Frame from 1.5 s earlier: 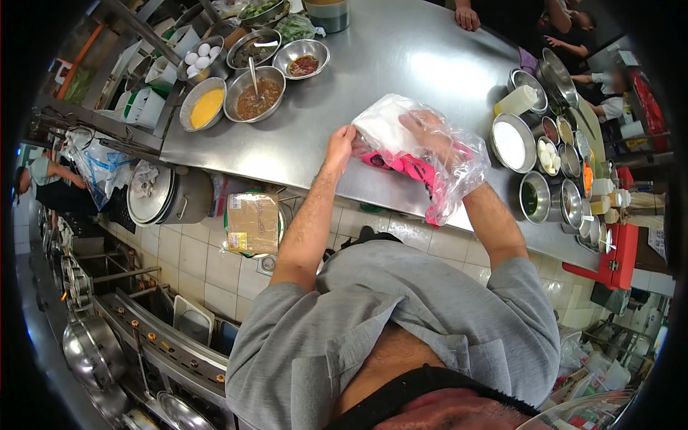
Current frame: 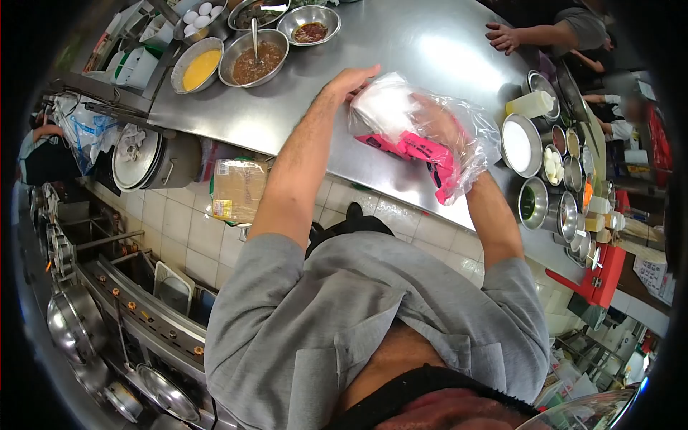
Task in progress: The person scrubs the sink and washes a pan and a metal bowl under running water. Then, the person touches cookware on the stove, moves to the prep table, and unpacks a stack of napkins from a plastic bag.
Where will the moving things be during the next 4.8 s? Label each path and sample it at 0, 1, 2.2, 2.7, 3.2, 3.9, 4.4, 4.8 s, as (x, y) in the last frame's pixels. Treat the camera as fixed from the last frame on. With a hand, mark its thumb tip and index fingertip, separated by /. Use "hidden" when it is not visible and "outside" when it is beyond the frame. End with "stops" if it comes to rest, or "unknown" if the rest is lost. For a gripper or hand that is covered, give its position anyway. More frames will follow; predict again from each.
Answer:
stack of white paper napkins: hidden hidden (350, 165) (350, 165) (356, 154) (351, 163) (335, 179) (311, 231)
left hand: (380, 65)/(372, 75) (380, 70)/(378, 61) (267, 226)/(268, 218) (307, 247)/(306, 244) (335, 243)/(333, 240) (341, 155)/(345, 152) (335, 176)/(343, 171) (286, 235)/(306, 226)
right hand: (413, 117)/(410, 98) (412, 120)/(416, 101) (549, 218)/(547, 208) (341, 174)/(357, 164) (347, 150)/(367, 146) (365, 151)/(373, 144) (333, 194)/(339, 179) (335, 202)/(325, 200)

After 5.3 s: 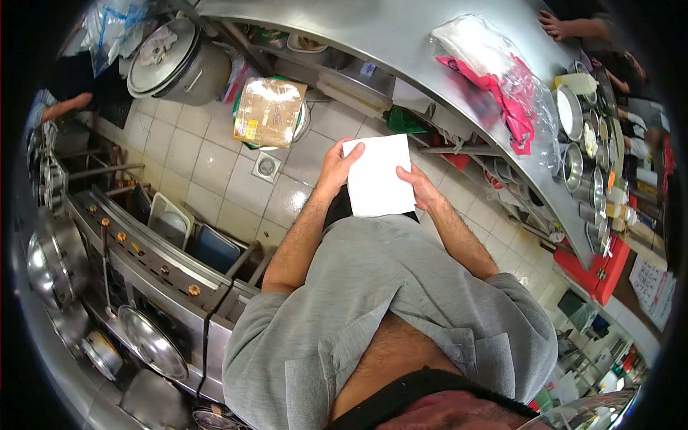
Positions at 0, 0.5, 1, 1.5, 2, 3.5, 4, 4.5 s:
clear plastic napkin bag with pink print: (495, 81) (495, 81) (495, 81) (495, 81) (495, 81) (514, 78) (512, 73) (516, 77)
stack of white paper napkins: (380, 174) (420, 145) (481, 113) (607, 173) (584, 185) (549, 140) (551, 132) (554, 116)
left hand: (363, 147)/(357, 135) (419, 148)/(402, 122) (485, 115)/(467, 95) (580, 212)/(608, 174) (562, 210)/(585, 186) (550, 160)/(551, 154) (542, 150)/(542, 141) (544, 173)/(543, 167)
right hand: (393, 169)/(388, 153) (435, 153)/(446, 124) (488, 132)/(511, 105) (594, 185)/(597, 161) (586, 191)/(583, 176) (562, 134)/(552, 121) (567, 132)/(557, 120) (566, 115)/(562, 106)

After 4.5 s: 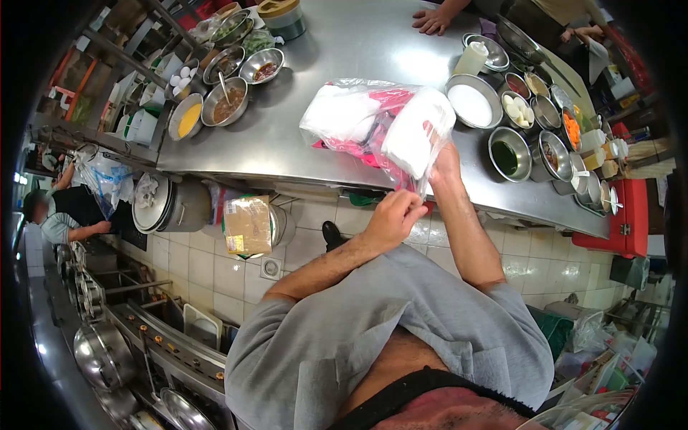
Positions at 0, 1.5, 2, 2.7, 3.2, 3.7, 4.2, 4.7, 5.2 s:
clear plastic napkin bag with pink print: (371, 121) (385, 122) (382, 122) (366, 120) (364, 125) (383, 131) (379, 118) (383, 131) (373, 117)
stack of white paper napkins: (417, 132) (334, 91) (327, 95) (325, 94) (325, 97) (339, 95) stops
left hand: (420, 202)/(412, 198) (311, 88)/(302, 70) (335, 151)/(318, 121) (343, 154)/(345, 148) (317, 133)/(315, 127) (310, 88)/(325, 86) (324, 87)/(317, 80) (298, 128)/(284, 110) (325, 183)/(316, 183)
right hand: (425, 121)/(423, 114) (337, 107)/(336, 81) (335, 106)/(346, 76) (347, 100)/(350, 78) (351, 111)/(351, 92) (351, 115)/(349, 100) (368, 134)/(353, 116) (435, 177)/(432, 154) (511, 135)/(492, 112)

